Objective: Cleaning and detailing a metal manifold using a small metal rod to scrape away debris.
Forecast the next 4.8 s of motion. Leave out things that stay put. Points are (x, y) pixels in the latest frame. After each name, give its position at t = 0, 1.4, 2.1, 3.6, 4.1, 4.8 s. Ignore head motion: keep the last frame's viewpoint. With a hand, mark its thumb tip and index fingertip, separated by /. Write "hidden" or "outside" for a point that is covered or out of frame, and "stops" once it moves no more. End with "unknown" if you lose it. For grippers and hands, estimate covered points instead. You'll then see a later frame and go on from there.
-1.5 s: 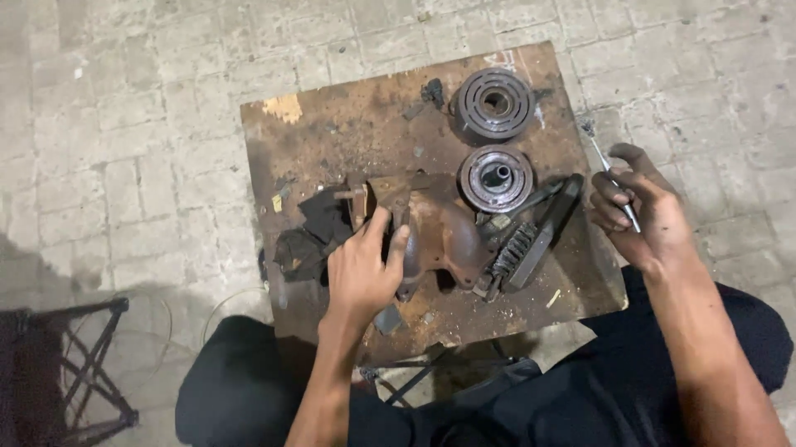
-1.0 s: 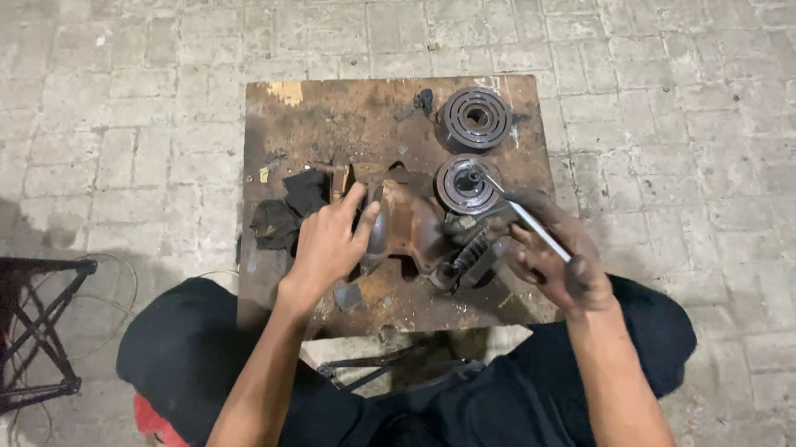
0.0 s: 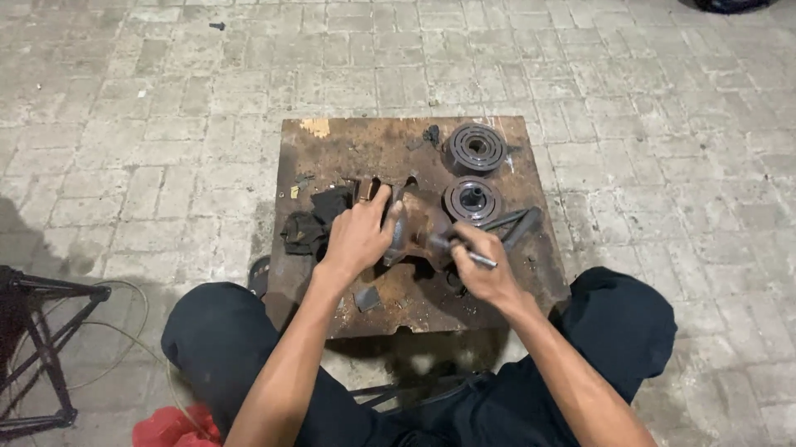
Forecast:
thin metal rod with bristly tip: (463, 251) (479, 233) (473, 233) (493, 228) (472, 226) (470, 212)
right hand: (454, 243)/(447, 249) (461, 225)/(458, 225) (457, 229)/(453, 228) (488, 211)/(471, 217) (460, 212)/(451, 222) (459, 199)/(451, 212)

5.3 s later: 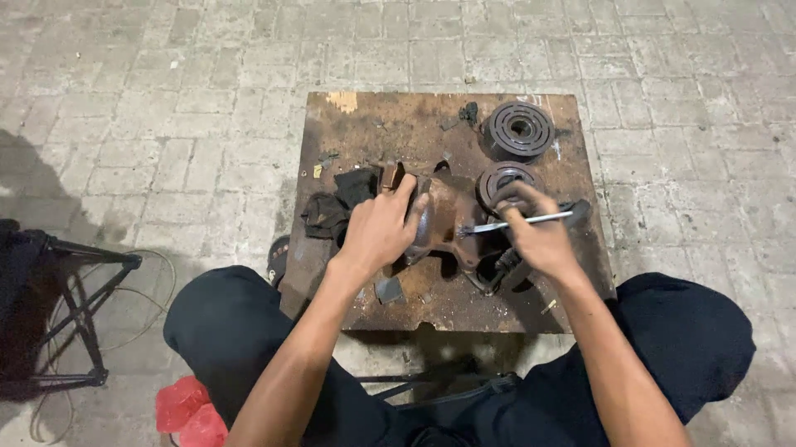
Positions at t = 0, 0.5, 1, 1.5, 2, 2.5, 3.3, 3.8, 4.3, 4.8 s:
thin metal rod with bristly tip: (517, 222) (505, 235) (483, 240) (489, 246) (481, 248) (506, 225) (537, 210) (520, 213) (514, 223) (521, 222)
left hand: (421, 196)/(412, 193) (421, 200)/(414, 195) (420, 203)/(412, 196) (421, 202)/(413, 196) (425, 204)/(415, 198) (424, 203)/(415, 200) (408, 219)/(396, 209) (420, 226)/(401, 218) (466, 237)/(455, 207) (463, 235)/(459, 216)
right hand: (505, 208)/(492, 208) (494, 228)/(491, 240) (475, 238)/(473, 236) (472, 236)/(487, 246) (463, 238)/(474, 244) (496, 211)/(497, 229) (558, 190)/(548, 199) (538, 194)/(531, 215) (524, 207)/(506, 223) (538, 203)/(506, 215)

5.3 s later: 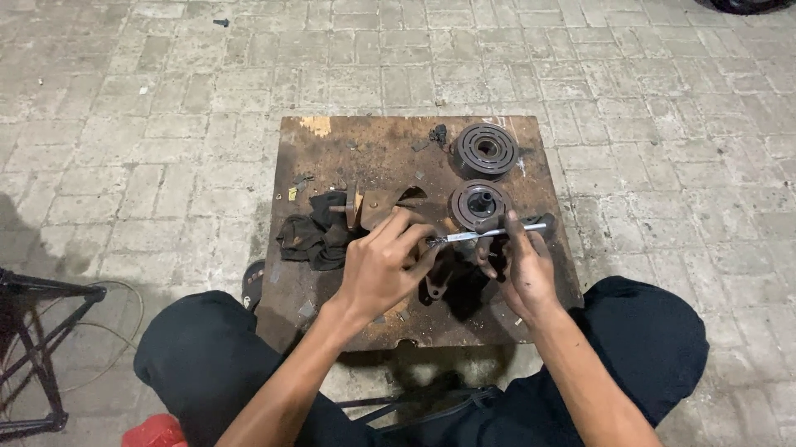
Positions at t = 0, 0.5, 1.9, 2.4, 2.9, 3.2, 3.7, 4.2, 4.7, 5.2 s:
rusty metal exhaust manifold: (405, 237) (405, 237) (418, 224) (414, 219) (422, 223) (421, 221) (421, 219) stops
thin metal rod with bristly tip: (489, 232) (484, 223) (456, 224) (462, 245) (467, 247) (488, 219) (444, 211) (452, 210) (453, 199) (455, 192)
left hand: (436, 248)/(431, 235) (429, 239)/(422, 225) (406, 203)/(395, 199) (404, 201)/(395, 186) (406, 198)/(401, 187) (409, 192)/(402, 182) stops
right hand: (513, 212)/(481, 228) (494, 220)/(484, 214) (449, 222)/(447, 228) (456, 244)/(450, 242) (459, 248)/(455, 245) (480, 217)/(473, 223) (441, 214)/(453, 219) (445, 210)/(440, 211) (446, 201)/(441, 194) (449, 197)/(443, 181)

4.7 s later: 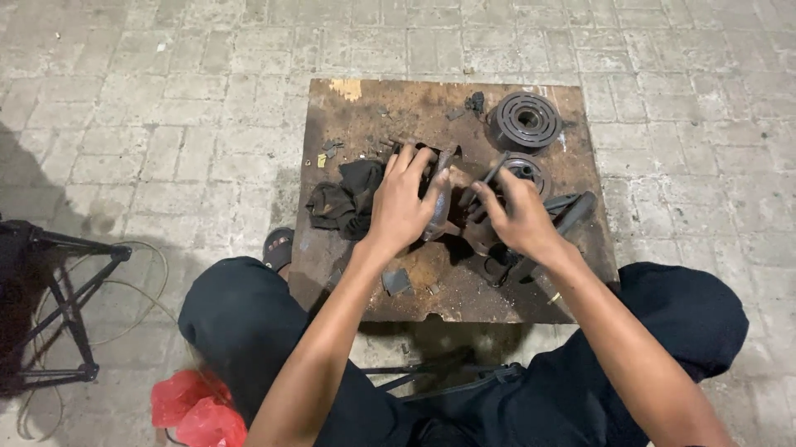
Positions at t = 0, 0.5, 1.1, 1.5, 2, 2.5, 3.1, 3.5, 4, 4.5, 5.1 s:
thin metal rod with bristly tip: (488, 181) (489, 175) (505, 184) (575, 186) (520, 232) (507, 236) (488, 215) (491, 211) (495, 210) (504, 217) hidden
right hand: (481, 184)/(475, 176) (484, 179)/(477, 163) (498, 188)/(495, 188) (569, 175)/(563, 195) (530, 234)/(523, 215) (513, 235)/(506, 237) (494, 222)/(498, 225) (496, 223)/(497, 216) (501, 205)/(509, 215) (511, 215)/(528, 224) (495, 196)/(509, 209)

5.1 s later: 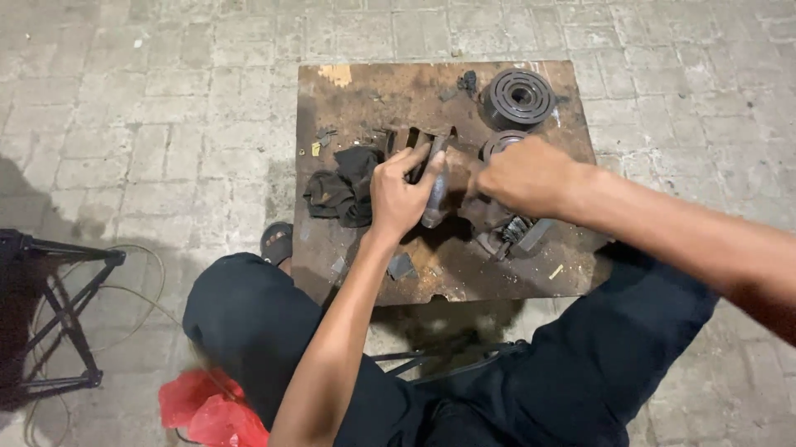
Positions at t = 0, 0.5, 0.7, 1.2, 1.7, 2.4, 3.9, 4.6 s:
right hand: (493, 176)/(507, 188) (491, 181)/(502, 190) (493, 192)/(507, 197) (510, 191)/(529, 200) (509, 193)/(535, 197) (519, 215)/(524, 225) (501, 233)/(506, 250) (507, 218)/(515, 229)

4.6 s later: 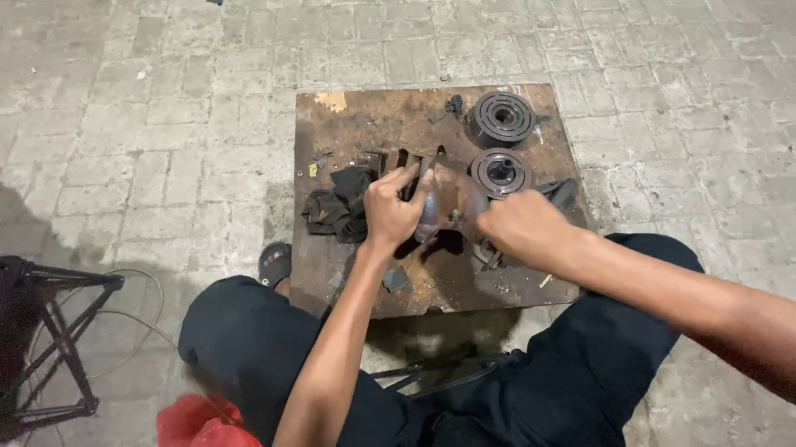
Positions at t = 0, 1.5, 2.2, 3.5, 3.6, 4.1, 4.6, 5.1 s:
rusty metal exhaust manifold: (440, 197) (440, 193) (439, 193) (441, 190) (439, 187) (433, 183) (439, 181) (442, 186)
thin metal rod with bristly tip: hidden (479, 213) hidden (483, 184) (480, 174) (473, 175) (472, 181) (506, 193)
left hand: (429, 171)/(420, 163) (428, 172)/(417, 163) (428, 175)/(417, 166) (434, 173)/(424, 166) (434, 169)/(424, 163) (431, 157)/(419, 146) (431, 155)/(419, 146) (431, 162)/(421, 155)
right hand: (498, 223)/(506, 233) (488, 215)/(489, 221) (494, 224)/(503, 230) (496, 211)/(495, 192) (488, 199)/(486, 179) (470, 189)/(479, 175) (478, 191)/(491, 179) (514, 198)/(518, 191)

